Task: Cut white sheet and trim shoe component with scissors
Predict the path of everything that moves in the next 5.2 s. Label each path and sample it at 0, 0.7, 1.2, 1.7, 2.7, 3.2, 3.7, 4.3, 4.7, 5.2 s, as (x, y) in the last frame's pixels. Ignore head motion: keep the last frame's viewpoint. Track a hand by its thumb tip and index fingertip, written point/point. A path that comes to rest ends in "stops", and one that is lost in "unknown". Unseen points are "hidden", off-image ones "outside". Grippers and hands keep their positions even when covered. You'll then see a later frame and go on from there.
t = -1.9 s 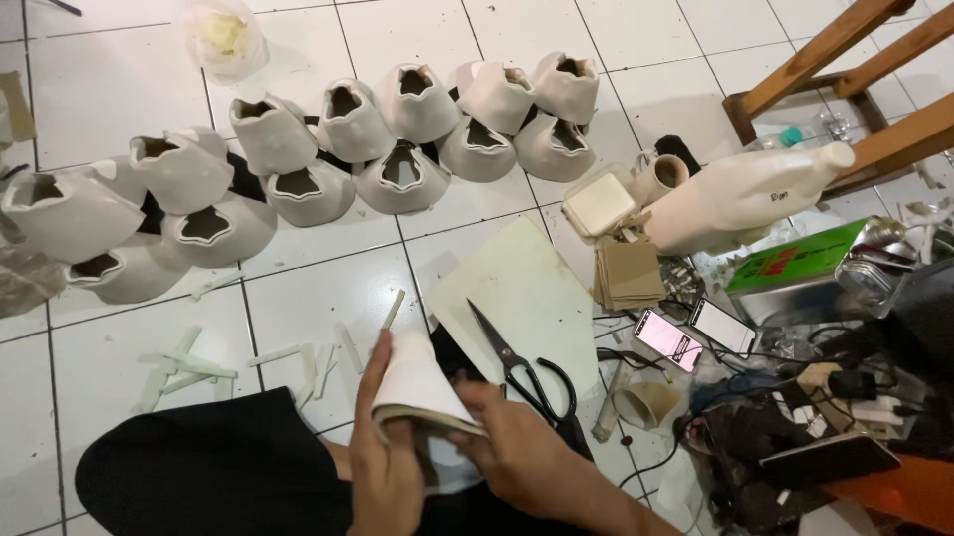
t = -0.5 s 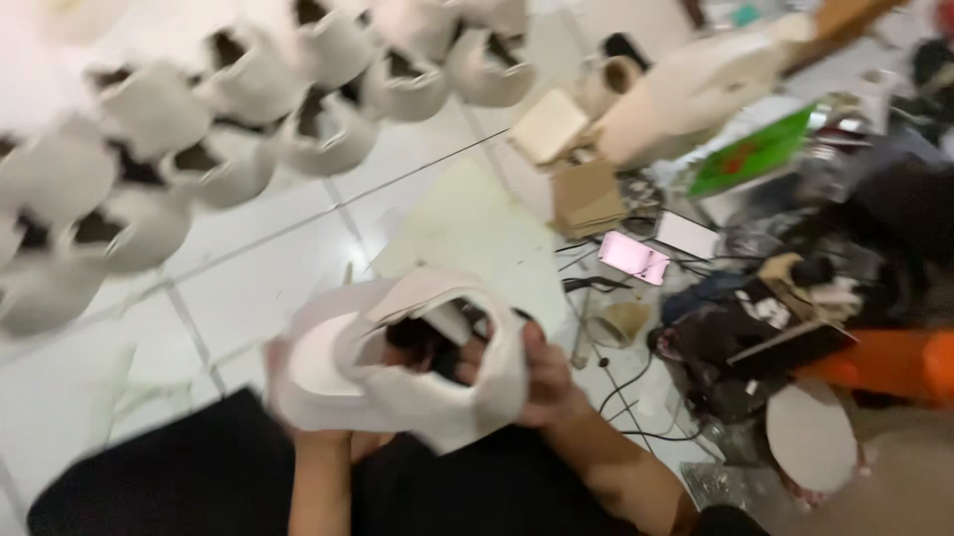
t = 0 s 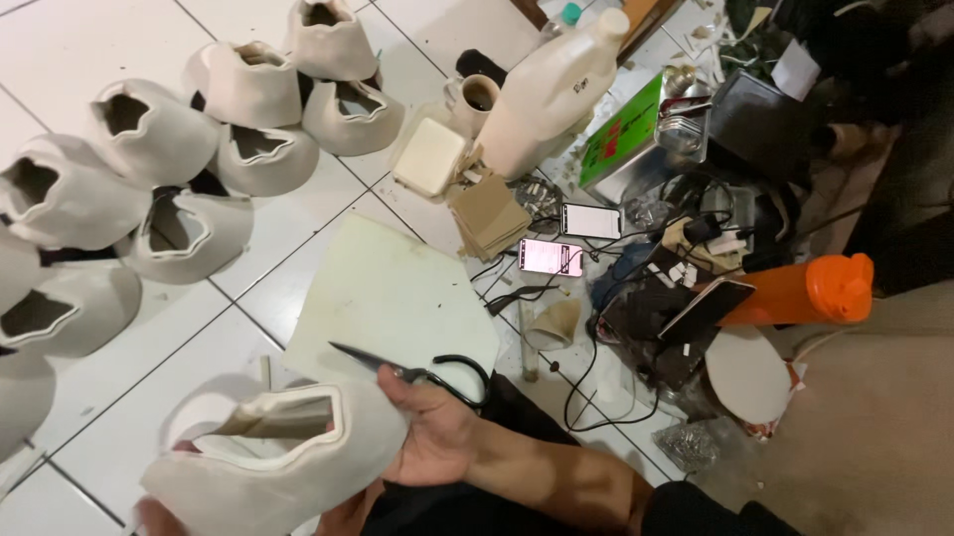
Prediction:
white and grey shoe upper: (280, 459) (291, 348) (258, 368) (336, 427) outside outside outside hidden hidden hidden
black scissors: (410, 375) (410, 375) (410, 375) (410, 375) (410, 375) (410, 375) (410, 375) (382, 394) (445, 378) (477, 460)
white foam sheet: (388, 305) (388, 305) (388, 305) (388, 305) (388, 305) (388, 305) (388, 305) (388, 305) (365, 341) (365, 337)
left hand: (353, 449)/(353, 431) (194, 492)/(157, 469) (293, 498)/(278, 509) (296, 493)/(310, 511) outside outside outside (386, 409)/(391, 407) (347, 357)/(340, 337) (390, 424)/(361, 405)
right hand: (383, 379)/(315, 410) (324, 412)/(298, 405) (357, 380)/(333, 404) (361, 463)/(353, 412) (425, 341)/(413, 353) unknown

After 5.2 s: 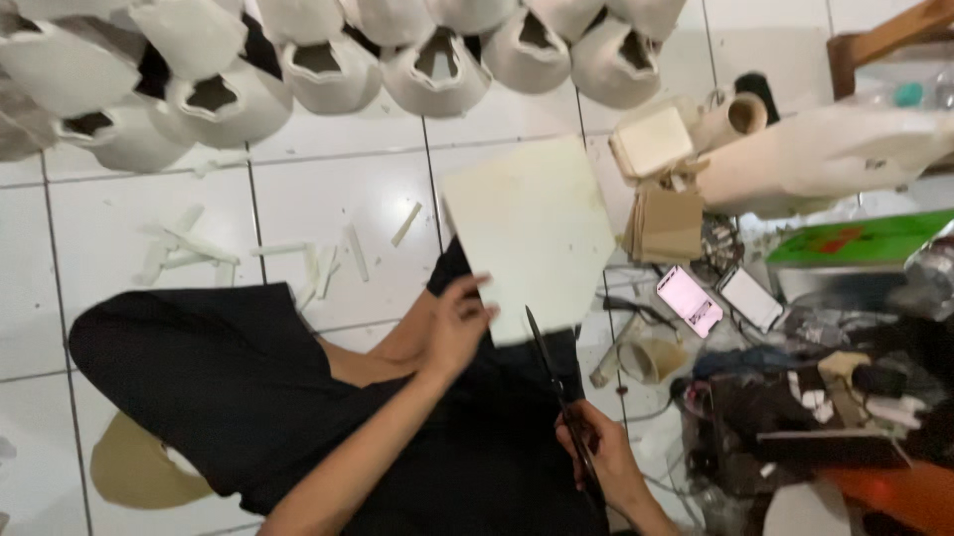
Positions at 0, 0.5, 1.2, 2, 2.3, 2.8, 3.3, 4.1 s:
black scissors: (560, 395) (550, 420) (548, 411) (546, 408) (544, 408) (543, 410) (535, 405) (532, 400)
white foam sheet: (529, 238) (534, 228) (537, 230) (535, 233) (534, 235) (532, 242) (529, 251) (523, 257)
left hand: (496, 319)/(486, 287) (499, 329)/(492, 300) (511, 343)/(497, 308) (514, 348)/(498, 315) (508, 331)/(499, 311) (509, 348)/(492, 317) (502, 354)/(484, 324) (486, 336)/(470, 311)
right hand: (559, 434)/(559, 436) (564, 458)/(553, 477) (548, 430)/(549, 467) (546, 428)/(551, 469) (546, 443)/(566, 470) (550, 440)/(560, 475) (544, 434)/(546, 472) (540, 430)/(544, 465)

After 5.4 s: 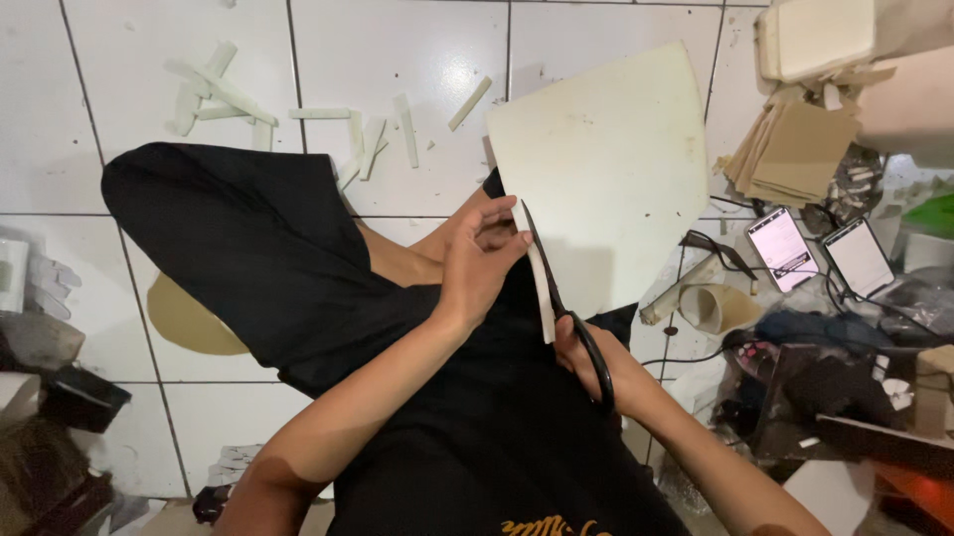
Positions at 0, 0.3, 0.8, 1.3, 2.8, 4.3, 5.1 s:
black scissors: (559, 304) (557, 300) (552, 274) (549, 253) (520, 195) (505, 243) (595, 292)
long white foam strip: (540, 290) (533, 276) (524, 261) (529, 264) (510, 238) (411, 219) (478, 254)
left hand: (534, 245)/(513, 209) (521, 221)/(505, 189) (515, 201)/(497, 165) (519, 193)/(492, 153) (489, 157)/(473, 130) (411, 167)/(415, 150) (330, 233)/(316, 205)
right hand: (562, 323)/(565, 376) (558, 323)/(561, 377) (548, 297)/(557, 352) (549, 274)/(554, 333) (513, 230)/(529, 284) (547, 301)/(529, 289) (482, 266)/(472, 235)

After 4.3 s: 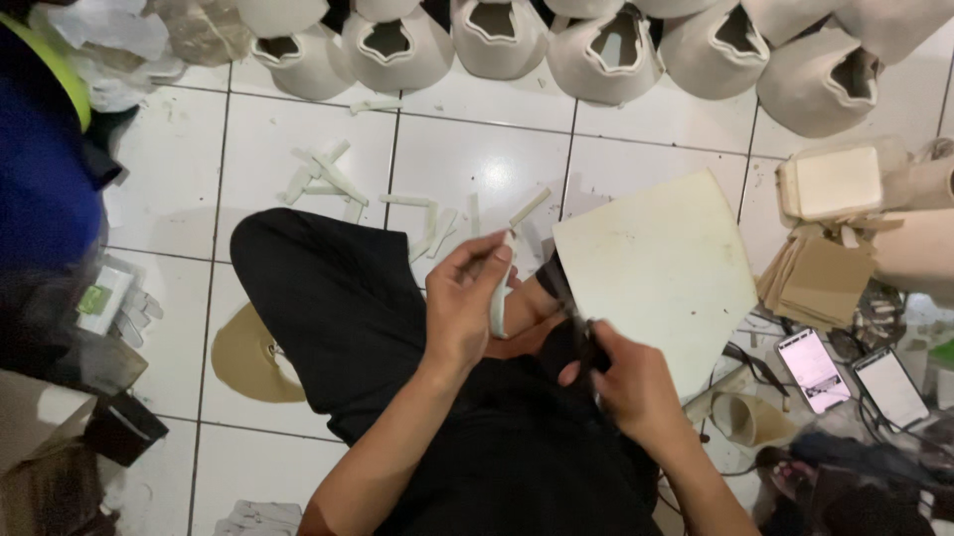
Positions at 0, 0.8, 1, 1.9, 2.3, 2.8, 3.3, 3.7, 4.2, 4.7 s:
black scissors: (578, 328) (678, 370) stops
long white foam strip: (499, 298) (551, 334) (589, 364) (579, 350) (557, 308) (598, 315) (582, 315) (583, 277) (600, 267) (575, 277)
white shoe upper with tan lining: hidden hidden hidden (367, 242) (499, 287) (567, 249) (550, 225) (541, 232) (574, 225) (563, 209)
stack of tan-lined shoe uppers: (256, 354) (256, 354) (256, 354) (341, 243) (475, 271) (476, 275) (480, 267) (470, 267) (481, 258) (491, 275)
left hand: (508, 257)/(510, 244) (435, 301)/(429, 277) (276, 335)/(264, 320) (298, 268)/(256, 230) (465, 275)/(462, 231) (460, 280)/(461, 247) (426, 262)/(447, 250) (422, 277)/(435, 265) (415, 259)/(426, 251) (451, 276)/(460, 247)
right hand: (599, 387)/(583, 373) (553, 345)/(547, 317) (593, 332)/(579, 329) (516, 324)/(528, 268) (512, 324)/(503, 284) (530, 309)/(582, 220) (531, 297)/(556, 253) (510, 322)/(563, 254) (570, 253)/(571, 256) (535, 279)/(547, 269)

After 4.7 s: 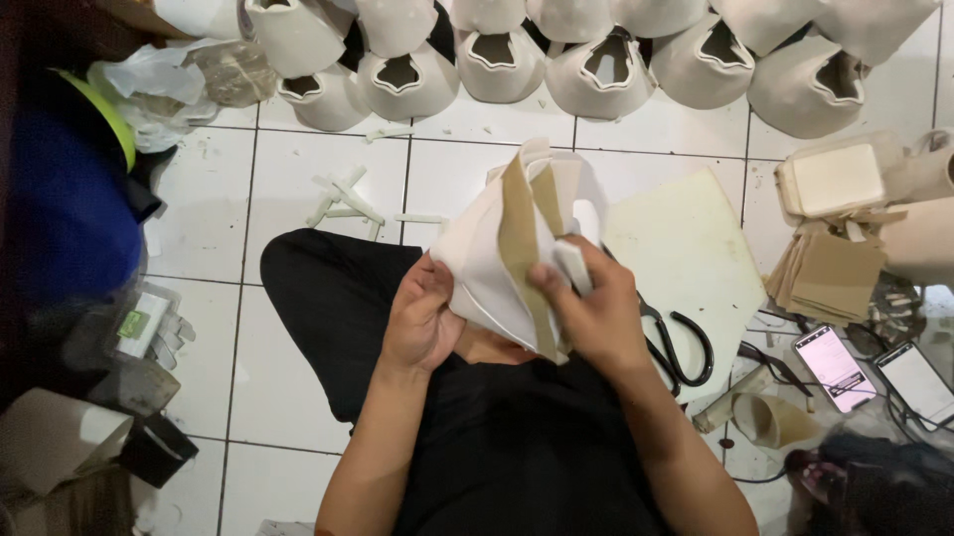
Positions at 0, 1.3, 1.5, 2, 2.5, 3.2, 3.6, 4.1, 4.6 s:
long white foam strip: (574, 271) (611, 386) (608, 397) (726, 305) (650, 332) (595, 362) (599, 370) (614, 387) (621, 407)
white shoe upper with tan lining: (559, 208) (629, 232) (623, 262) (501, 328) (558, 343) (504, 329) (510, 329) (520, 317) (567, 341)
stack of tan-lined shoe uppers: (492, 261) (268, 341) (283, 339) stops
left hand: (460, 276)/(467, 249) (307, 339)/(313, 330) (272, 324)/(256, 320) (536, 406)/(514, 372) (526, 358)/(541, 340) (575, 398)/(580, 375) (581, 410)/(589, 388) (582, 386)/(588, 378) (592, 414)/(604, 404)
right hand: (537, 274)/(548, 265) (700, 240)/(663, 248) (691, 262)/(658, 251) (659, 311)/(670, 287) (585, 358)/(610, 334) (592, 391)/(604, 377) (594, 395)/(610, 393) (606, 426)/(608, 399) (600, 441)/(618, 430)

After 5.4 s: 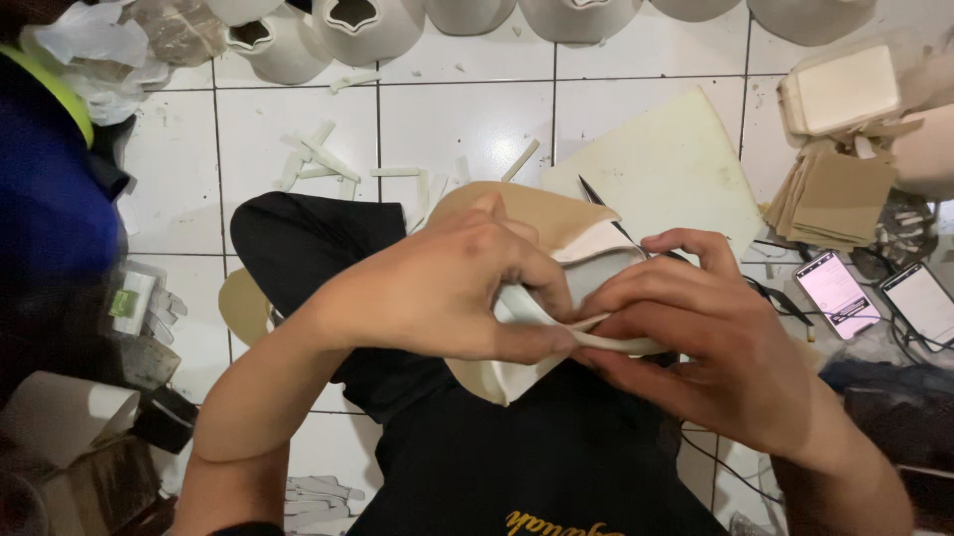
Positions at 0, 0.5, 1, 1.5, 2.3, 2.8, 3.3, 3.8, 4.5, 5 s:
long white foam strip: (596, 341) (612, 329) (610, 315) (613, 322) (616, 327) (617, 340) (596, 325) (567, 278) (557, 275) (548, 285)
white shoe upper with tan lining: (529, 283) (540, 284) (543, 276) (553, 285) (549, 315) (560, 299) (554, 309) (548, 254) (536, 258) (534, 270)
left hand: (572, 359)/(564, 346) (584, 346)/(583, 336) (576, 330)/(581, 322) (582, 336)/(578, 318) (580, 341)/(585, 333) (585, 349)/(594, 336) (571, 328)/(557, 331) (543, 282)/(522, 271) (519, 305)/(544, 273) (515, 296)/(529, 286)
right hand: (584, 368)/(598, 353) (581, 352)/(615, 342) (596, 342)/(604, 331) (594, 347)/(618, 343) (581, 380)/(619, 349) (585, 365)/(624, 367) (568, 354)/(617, 354) (550, 318)/(588, 306) (557, 311)/(585, 300) (558, 334)/(596, 322)

